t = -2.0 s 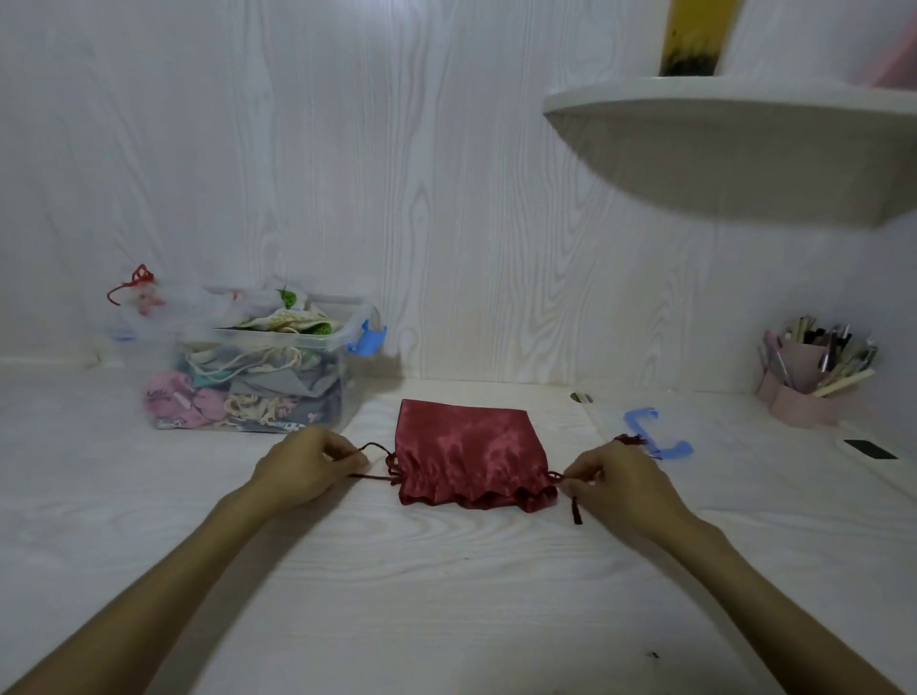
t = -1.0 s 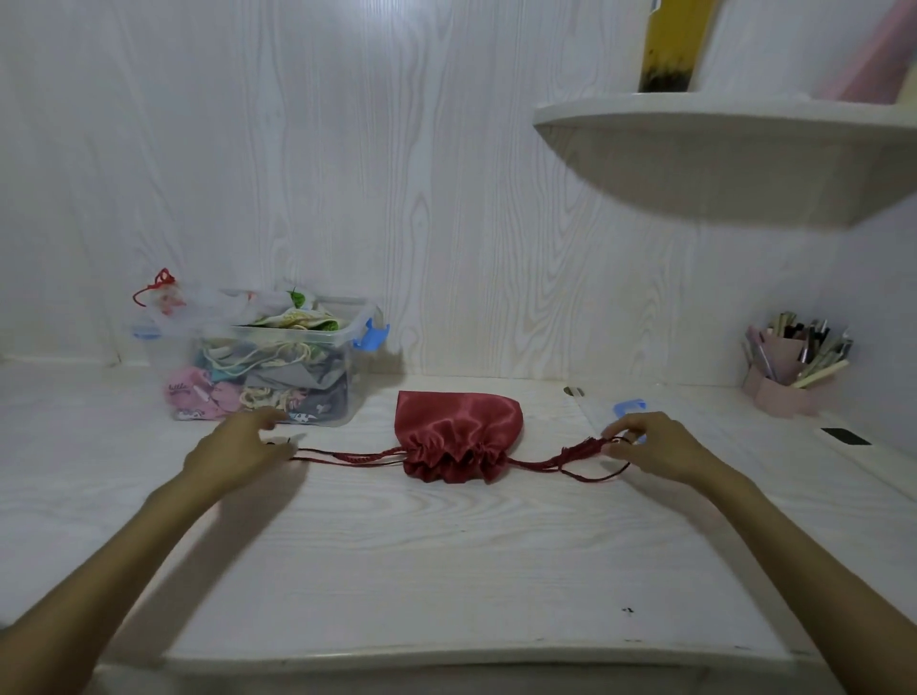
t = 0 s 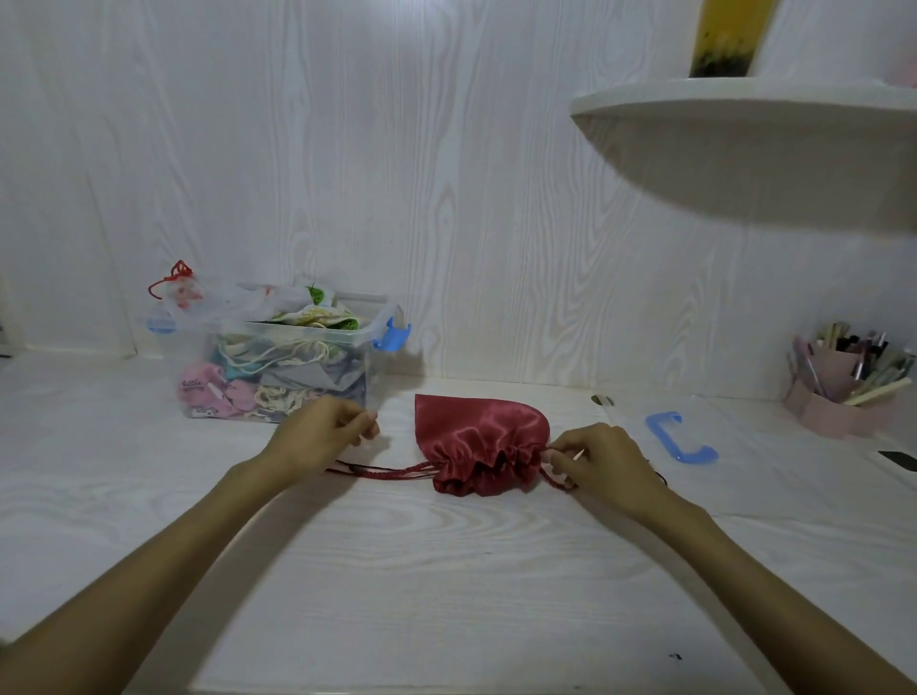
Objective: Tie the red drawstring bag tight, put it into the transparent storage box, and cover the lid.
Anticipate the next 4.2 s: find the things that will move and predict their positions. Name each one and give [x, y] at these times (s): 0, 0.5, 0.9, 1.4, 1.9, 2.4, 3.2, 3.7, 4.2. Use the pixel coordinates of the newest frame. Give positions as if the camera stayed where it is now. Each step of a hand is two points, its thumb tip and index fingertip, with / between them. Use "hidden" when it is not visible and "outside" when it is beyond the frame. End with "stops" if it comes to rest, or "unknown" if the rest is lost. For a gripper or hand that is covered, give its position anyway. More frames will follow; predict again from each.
red satin drawstring bag: [481, 443] [481, 443] [489, 437] [493, 444] [489, 428] [500, 440] [496, 465] [501, 470] [507, 436]
left hand: [375, 411]/[377, 437] [415, 442]/[414, 464] [405, 435]/[426, 433] [424, 459]/[420, 464] [390, 432]/[387, 432] [403, 406]/[407, 420] [483, 394]/[485, 382] [506, 455]/[508, 455] [481, 385]/[497, 395]
right hand: [544, 454]/[539, 465] [542, 471]/[545, 492] [541, 472]/[538, 488] [540, 458]/[541, 479] [573, 448]/[568, 463] [593, 381]/[599, 393] [479, 425]/[494, 449] [491, 410]/[497, 429] [528, 397]/[516, 414]

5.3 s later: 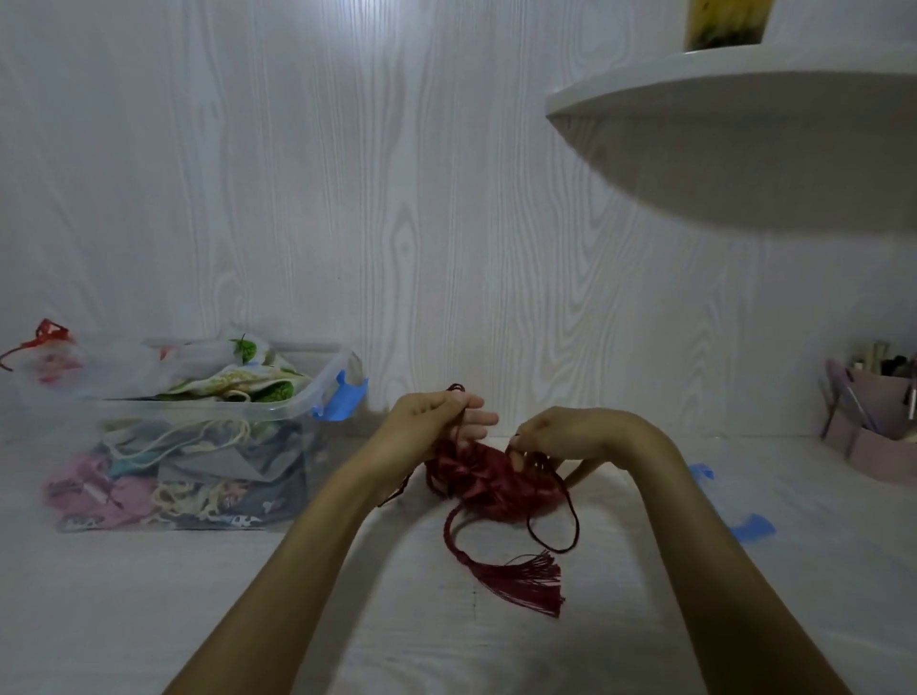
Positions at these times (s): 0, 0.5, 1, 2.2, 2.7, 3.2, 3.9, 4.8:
red satin drawstring bag: [494, 483] [530, 532] [534, 513] [463, 487] [425, 498] [447, 475] [447, 481] [470, 480]
left hand: [466, 394]/[487, 406] [518, 475]/[532, 494] [518, 449]/[539, 486] [477, 426]/[489, 455] [480, 426]/[490, 427] [464, 424]/[468, 412] [469, 402]/[474, 384] [460, 406]/[461, 390]
right hand: [512, 445]/[514, 472] [542, 403]/[565, 434] [510, 393]/[504, 381] [498, 442]/[486, 435] [501, 408]/[482, 416] [483, 428]/[472, 426] [475, 415]/[460, 425] [531, 391]/[533, 410]

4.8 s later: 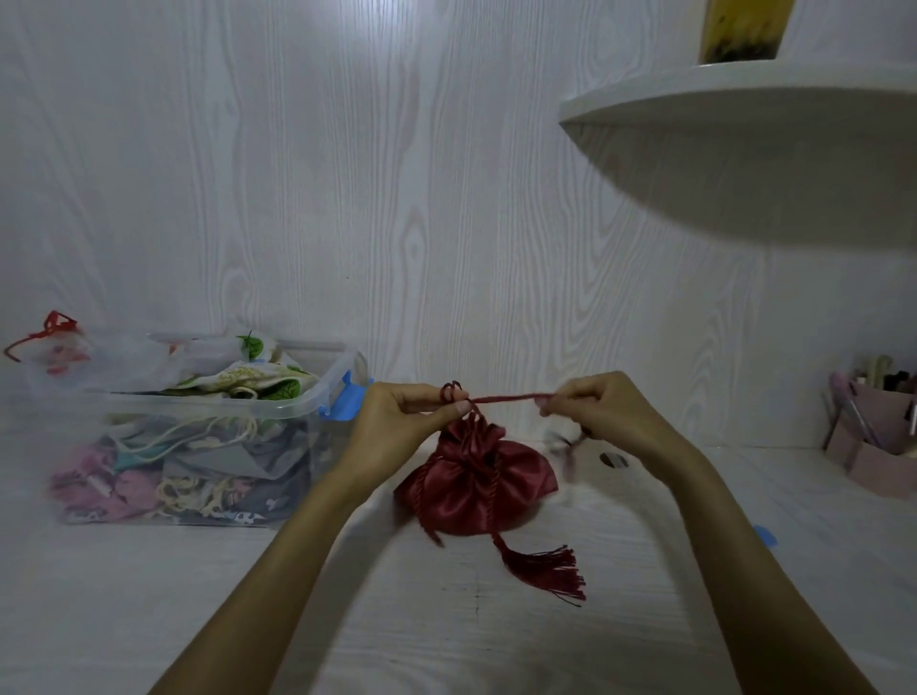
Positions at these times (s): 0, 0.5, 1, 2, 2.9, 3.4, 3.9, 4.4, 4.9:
red satin drawstring bag: [476, 483] [477, 437] [476, 468] [534, 514] [442, 505] [438, 502] [516, 503] [508, 502] [523, 507]
left hand: [468, 409]/[469, 393] [441, 392]/[459, 397] [435, 389]/[449, 395] [539, 475]/[542, 530] [478, 419]/[493, 419] [487, 444]/[497, 435] [468, 412]/[468, 398] [480, 414]/[480, 401] [480, 422]/[495, 411]
right hand: [538, 396]/[540, 415] [564, 348]/[574, 366] [510, 416]/[526, 437] [493, 351]/[465, 350] [516, 406]/[513, 435] [493, 447]/[467, 430] [482, 423]/[470, 434] [481, 425]/[463, 409] [487, 432]/[473, 407]

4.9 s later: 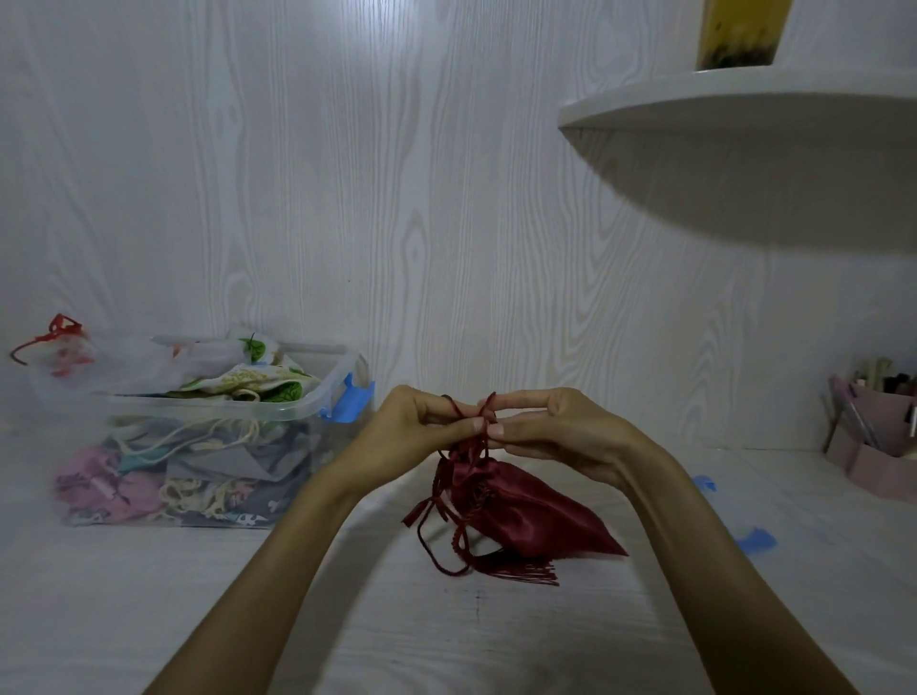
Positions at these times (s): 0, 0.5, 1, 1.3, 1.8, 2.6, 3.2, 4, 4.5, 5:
red satin drawstring bag: [523, 509] [527, 451] [526, 485] [517, 514] [535, 530] [227, 284] [258, 374] [256, 362] stops
clear box lid with blue handle: [762, 526] [762, 526] [762, 526] [762, 526] [762, 526] [762, 526] [762, 526] [762, 526] [762, 526] [626, 379]
left hand: [481, 424]/[495, 413] [444, 413]/[444, 414] [442, 425]/[438, 432] [468, 465]/[446, 385] [445, 411]/[484, 378] [155, 280]/[203, 259] [209, 381]/[219, 390] [389, 290]/[408, 283] [677, 521]/[646, 542] [550, 367]/[551, 377]
right hand: [488, 434]/[473, 409] [523, 408]/[534, 400] [493, 467]/[510, 458] [513, 463]/[506, 472] [525, 394]/[491, 469] [236, 300]/[239, 294] [231, 399]/[270, 376] [532, 376]/[523, 370] [795, 546]/[843, 534] [725, 339]/[629, 338]

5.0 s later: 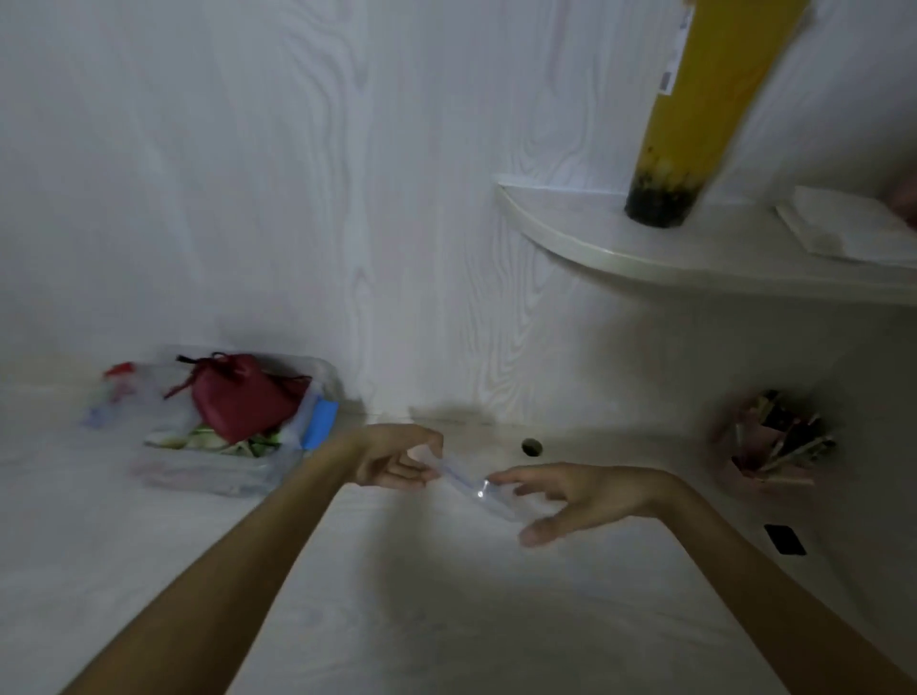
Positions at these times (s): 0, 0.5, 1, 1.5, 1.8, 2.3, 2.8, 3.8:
clear box lid with blue handle: [480, 490] [319, 408] [149, 345] [228, 371] [242, 358] [178, 385] [204, 400] [208, 401]
white mesh pouch with red cord: [150, 401] [150, 401] [150, 401] [149, 404] [139, 404] [115, 410] stops
left hand: [440, 457]/[441, 463] [183, 383]/[205, 422] outside/[5, 363] [95, 385]/[82, 395] [103, 387]/[119, 383] [35, 371]/[52, 409] [94, 390]/[81, 404] [98, 393]/[97, 411]
right hand: [506, 532]/[477, 478] [339, 298]/[329, 293] [211, 275]/[201, 279] [294, 298]/[288, 301] [314, 307]/[305, 301] [273, 360]/[264, 360] [287, 384]/[296, 415] [296, 387]/[307, 419]

